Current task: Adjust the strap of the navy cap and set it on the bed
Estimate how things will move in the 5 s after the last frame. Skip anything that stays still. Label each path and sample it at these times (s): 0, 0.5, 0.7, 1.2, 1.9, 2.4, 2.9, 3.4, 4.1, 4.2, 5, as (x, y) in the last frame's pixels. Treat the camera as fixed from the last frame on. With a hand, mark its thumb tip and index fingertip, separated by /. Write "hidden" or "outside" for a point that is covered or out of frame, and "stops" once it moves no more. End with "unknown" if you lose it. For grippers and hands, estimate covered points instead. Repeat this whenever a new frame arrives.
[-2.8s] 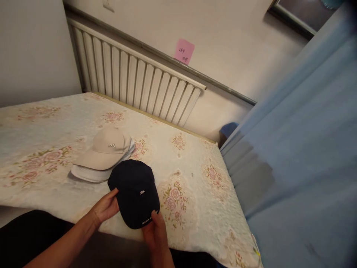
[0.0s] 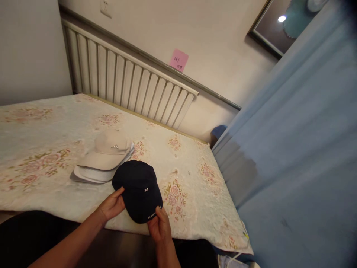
navy baseball cap: (138, 190) (138, 190) (138, 190) (138, 190) (138, 190) (138, 190) (139, 190) (143, 189) (145, 193) (146, 195) (145, 219)
left hand: (128, 188)/(133, 182) (128, 189)/(133, 182) (127, 188)/(132, 183) (127, 189)/(133, 183) (128, 188)/(133, 182) (128, 189)/(133, 183) (128, 189)/(133, 183) (136, 187)/(142, 185) (141, 189)/(147, 187) (141, 190)/(147, 188) (141, 201)/(149, 199)
right hand: (158, 206)/(156, 193) (158, 207)/(157, 193) (158, 206)/(157, 193) (158, 206)/(157, 193) (158, 207)/(156, 194) (158, 206)/(157, 193) (158, 207)/(157, 194) (162, 209)/(158, 200) (160, 216)/(153, 209) (161, 215)/(154, 209) (164, 215)/(160, 207)

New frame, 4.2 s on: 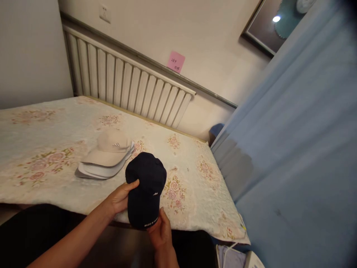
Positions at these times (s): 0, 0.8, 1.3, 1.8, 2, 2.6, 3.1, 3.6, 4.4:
navy baseball cap: (146, 188) (146, 210) (145, 210) (145, 212) (145, 212) (148, 214) (148, 214) (149, 214) (150, 209)
left hand: (142, 183)/(147, 181) (142, 193)/(150, 191) (143, 190)/(152, 193) (142, 191)/(148, 194) (141, 192)/(147, 194) (138, 186)/(148, 188) (138, 185)/(148, 187) (138, 187)/(148, 187) (139, 195)/(147, 188)
right hand: (161, 207)/(154, 201) (163, 206)/(160, 200) (163, 205)/(160, 199) (168, 206)/(164, 199) (167, 206)/(165, 198) (173, 204)/(169, 201) unknown

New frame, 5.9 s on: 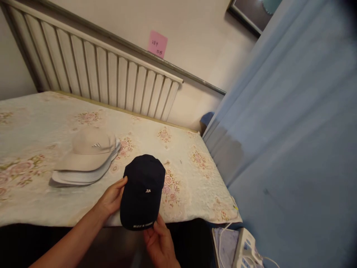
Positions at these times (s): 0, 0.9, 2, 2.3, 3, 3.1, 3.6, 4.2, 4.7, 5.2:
navy baseball cap: (143, 191) (180, 151) (178, 157) stops
beige baseball cap: (88, 150) (88, 150) (88, 150) (88, 150) (88, 150) (88, 150) (88, 150) (88, 150) (90, 139) (116, 145)
left hand: (131, 180)/(137, 176) (133, 186)/(134, 183) (133, 186)/(134, 184) (133, 186)/(134, 185) (131, 188)/(134, 187) (130, 189)/(134, 187) (110, 180)/(111, 182) (82, 170)/(83, 168) (76, 156)/(78, 150) (96, 167)/(100, 157)
right hand: (154, 224)/(154, 210) (183, 171)/(185, 165) (183, 173)/(184, 171) (183, 174)/(184, 172) (176, 186)/(176, 183) (172, 190)/(171, 186) (166, 193)/(163, 191) stops

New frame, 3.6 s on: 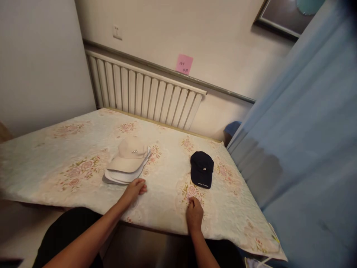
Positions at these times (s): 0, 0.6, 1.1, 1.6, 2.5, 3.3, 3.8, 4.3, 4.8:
beige baseball cap: (129, 154) (130, 154) (131, 145) (151, 151) (170, 191) (166, 210) (166, 217) (166, 220) (168, 220)
left hand: (145, 181)/(145, 183) (126, 170)/(126, 168) (123, 158)/(124, 153) (137, 169)/(140, 161) (154, 206)/(156, 198) (150, 195)/(161, 193) (156, 200)/(166, 201) (157, 203)/(165, 199) (154, 195)/(164, 198)
right hand: (192, 202)/(189, 199) (192, 202)/(188, 199) (192, 201)/(189, 199) (192, 201)/(188, 199) (183, 196)/(183, 190) (186, 200)/(181, 198) (185, 204)/(180, 202) (185, 207)/(182, 205) (187, 207)/(182, 205)

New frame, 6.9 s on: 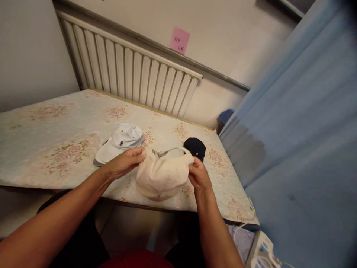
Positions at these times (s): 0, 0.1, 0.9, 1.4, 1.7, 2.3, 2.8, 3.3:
left hand: (145, 157)/(148, 158) (148, 152)/(148, 153) (153, 182)/(149, 182) (152, 178)/(153, 178) (154, 178)/(153, 179) (154, 179)/(157, 178) (158, 177)/(161, 181) (148, 168)/(145, 174)
right hand: (186, 167)/(187, 162) (185, 162)/(186, 157) (174, 189)/(172, 187) (171, 188)/(171, 195) (171, 191)/(167, 194) (167, 186)/(165, 187) (162, 189)/(159, 191) (166, 189)/(164, 194)

